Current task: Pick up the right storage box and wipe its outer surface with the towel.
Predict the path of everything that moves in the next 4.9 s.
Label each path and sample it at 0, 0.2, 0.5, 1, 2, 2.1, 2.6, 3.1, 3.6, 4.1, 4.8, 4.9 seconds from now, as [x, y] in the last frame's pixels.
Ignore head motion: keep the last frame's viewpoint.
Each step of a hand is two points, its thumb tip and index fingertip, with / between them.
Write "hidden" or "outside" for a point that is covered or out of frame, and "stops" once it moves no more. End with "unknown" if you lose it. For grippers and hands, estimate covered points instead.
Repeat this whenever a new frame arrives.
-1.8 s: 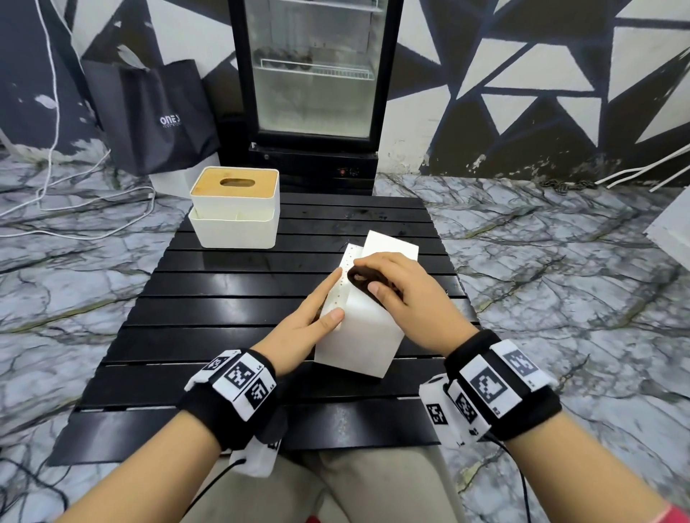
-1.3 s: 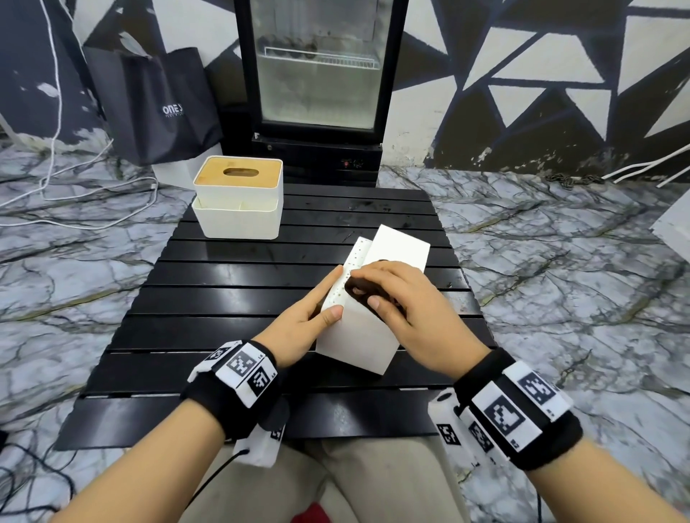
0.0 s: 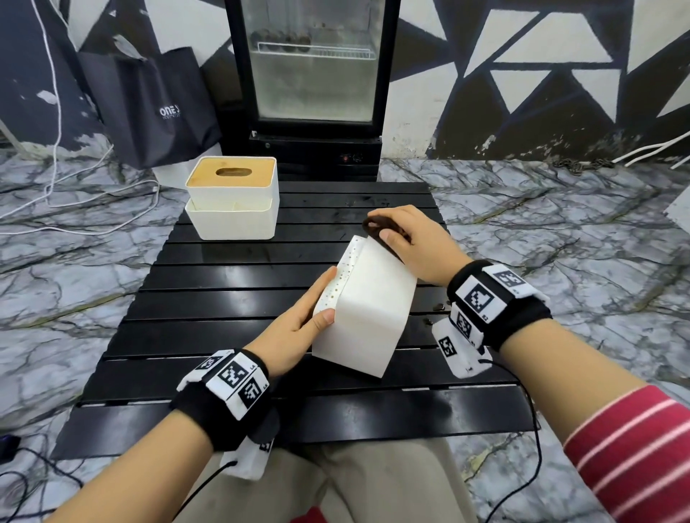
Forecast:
white storage box with wooden lid: [367, 302] [366, 302] [362, 327] [364, 301] [382, 293] [382, 292] [376, 292] [378, 291] [368, 290] [335, 298] [345, 286] [346, 286]
dark brown towel: [377, 226] [370, 241] [346, 305] [367, 240] [441, 238] [415, 242] [387, 234] [387, 223] [427, 251] [340, 242] [351, 239] [354, 234]
left hand: [339, 305]/[334, 265] [338, 306]/[334, 266] [338, 308]/[336, 264] [338, 308]/[335, 267] [428, 315]/[368, 234] [416, 314]/[364, 235] [409, 314]/[363, 234] [408, 314]/[364, 233] [394, 311]/[352, 231] [361, 283]/[343, 242] [383, 298]/[355, 228] [381, 296]/[348, 230]
right hand: [385, 230]/[368, 214] [380, 248]/[362, 226] [358, 312]/[337, 286] [377, 244]/[359, 224] [439, 233]/[430, 214] [415, 243]/[404, 221] [391, 237]/[378, 218] [393, 221]/[382, 209] [422, 224]/[411, 220] [339, 247]/[328, 224] [353, 242]/[339, 226] [355, 235]/[343, 220]

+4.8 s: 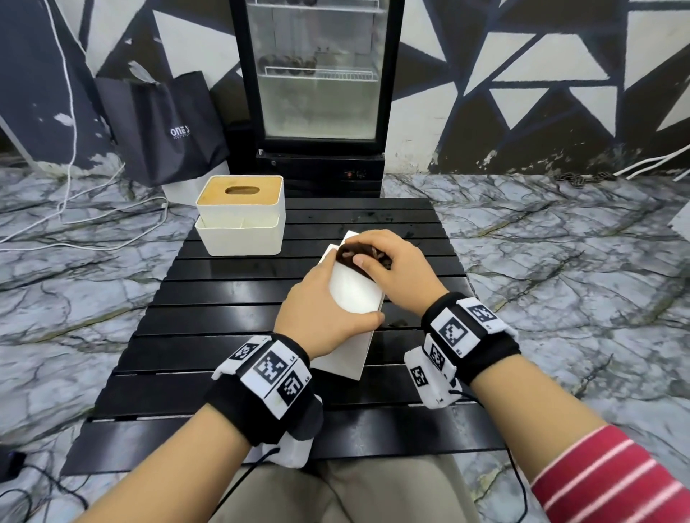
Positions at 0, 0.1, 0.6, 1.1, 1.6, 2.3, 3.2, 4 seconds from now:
white storage box with wooden lid: [351, 302] [352, 302] [353, 299] [350, 301] [331, 304] [331, 305] [338, 305] [343, 305]
dark brown towel: [357, 256] [359, 251] [375, 238] [405, 246] [357, 273] [345, 276] [361, 248] [369, 245]
left hand: [389, 313]/[360, 245] [387, 312]/[353, 247] [384, 312]/[341, 243] [361, 282]/[318, 243] [331, 270]/[321, 260] [326, 271]/[320, 265] [347, 274]/[315, 254] [354, 277]/[314, 250]
right hand: [358, 258]/[345, 243] [360, 252]/[348, 237] [376, 238]/[368, 224] [405, 240]/[400, 227] [355, 283]/[355, 251] [351, 290]/[345, 256] [362, 263]/[358, 231] [371, 256]/[368, 227]

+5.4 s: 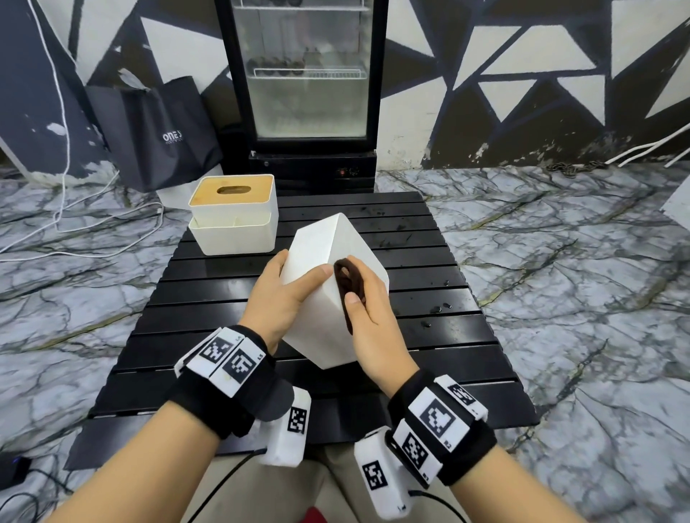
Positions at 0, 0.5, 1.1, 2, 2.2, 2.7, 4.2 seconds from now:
white storage box with wooden lid: [331, 292] [332, 294] [342, 295] [347, 308] [345, 319] [347, 314] [314, 324]
dark brown towel: [347, 279] [349, 255] [383, 274] [370, 263] [338, 294] [343, 285] [301, 291]
left hand: [333, 265]/[319, 253] [348, 267]/[314, 245] [359, 275]/[318, 241] [381, 327]/[344, 253] [374, 338]/[341, 266] [371, 336]/[341, 265] [290, 271]/[264, 242]
right hand: [350, 293]/[343, 255] [349, 268]/[344, 234] [379, 284]/[380, 253] [379, 270]/[363, 236] [346, 302]/[323, 277] [351, 292]/[331, 268] [307, 294]/[284, 276]

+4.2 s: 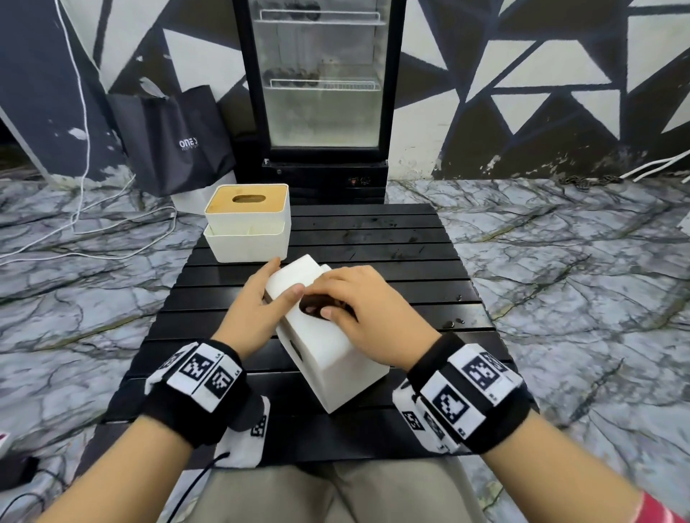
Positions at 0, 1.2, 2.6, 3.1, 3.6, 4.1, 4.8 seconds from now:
white storage box with wooden lid: [327, 338] [320, 330] [347, 323] [347, 324] stops
dark brown towel: [317, 305] [357, 347] [384, 280] [380, 281] [380, 283] [381, 283] [386, 304]
left hand: [305, 284]/[279, 254] [304, 286]/[292, 261] [377, 306]/[331, 255] [367, 309]/[342, 261] stops
right hand: [323, 308]/[300, 290] [373, 365]/[338, 363] [379, 287]/[373, 268] [377, 286]/[368, 263] [378, 291]/[368, 266] [378, 289]/[368, 266] [393, 317]/[384, 288]

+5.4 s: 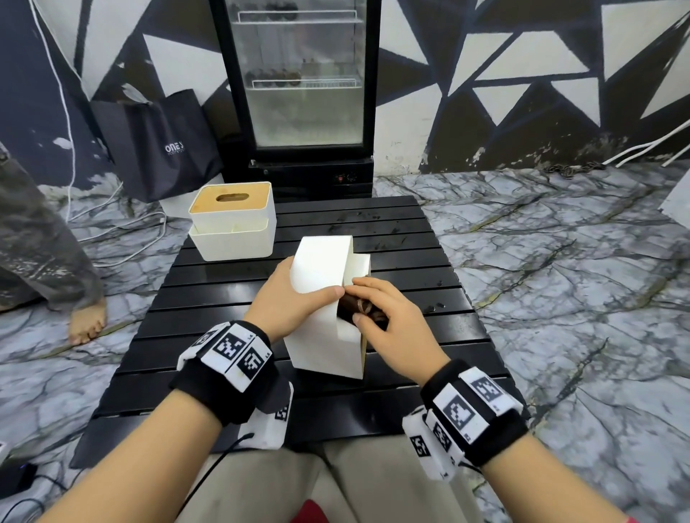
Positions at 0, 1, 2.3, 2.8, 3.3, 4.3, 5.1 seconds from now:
white storage box with wooden lid: [326, 310] [325, 311] [325, 311] [325, 309] [330, 308] [326, 300] [304, 307]
dark brown towel: [359, 308] [354, 314] [357, 319] [359, 321] [399, 340] hidden [402, 359]
left hand: [343, 289]/[320, 259] [344, 290]/[321, 262] [342, 291]/[318, 260] [344, 291]/[315, 260] [343, 290]/[313, 257] [280, 260]/[300, 245] [260, 301]/[251, 266]
right hand: [355, 317]/[345, 287] [343, 320]/[336, 288] [343, 331]/[334, 298] [350, 334]/[337, 301] [405, 352]/[387, 331] [350, 317]/[337, 294] [348, 299]/[364, 257]

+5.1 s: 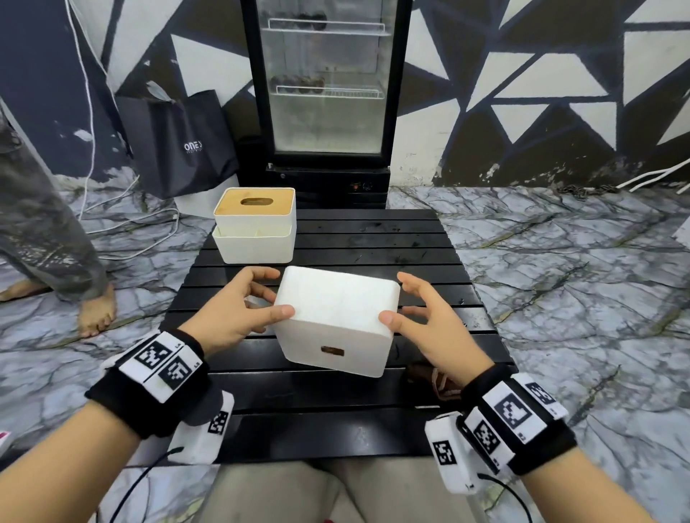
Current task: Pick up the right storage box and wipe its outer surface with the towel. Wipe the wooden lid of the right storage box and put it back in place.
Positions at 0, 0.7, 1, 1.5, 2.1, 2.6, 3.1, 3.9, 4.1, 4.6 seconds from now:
white storage box with wooden lid: [335, 320] [331, 349] [333, 341] [340, 343] [341, 343] [343, 342] stops
dark brown towel: [433, 380] [433, 380] [430, 378] [426, 376] [422, 374] [420, 374] [431, 321] [374, 295] [375, 306] [374, 296]
left hand: [294, 312]/[282, 275] [274, 394]/[283, 296] [281, 386]/[283, 325] [296, 393]/[287, 337] [319, 321]/[291, 287] [328, 330]/[291, 288] [326, 307]/[291, 276] [324, 302]/[305, 280] stops
right hand: [381, 315]/[396, 273] [383, 382]/[385, 312] [385, 382]/[387, 335] [387, 393]/[390, 346] [419, 397]/[400, 353] [423, 388]/[397, 370] [414, 328]/[402, 296] [375, 304]/[359, 288] [375, 317]/[359, 300] [378, 304]/[362, 289]

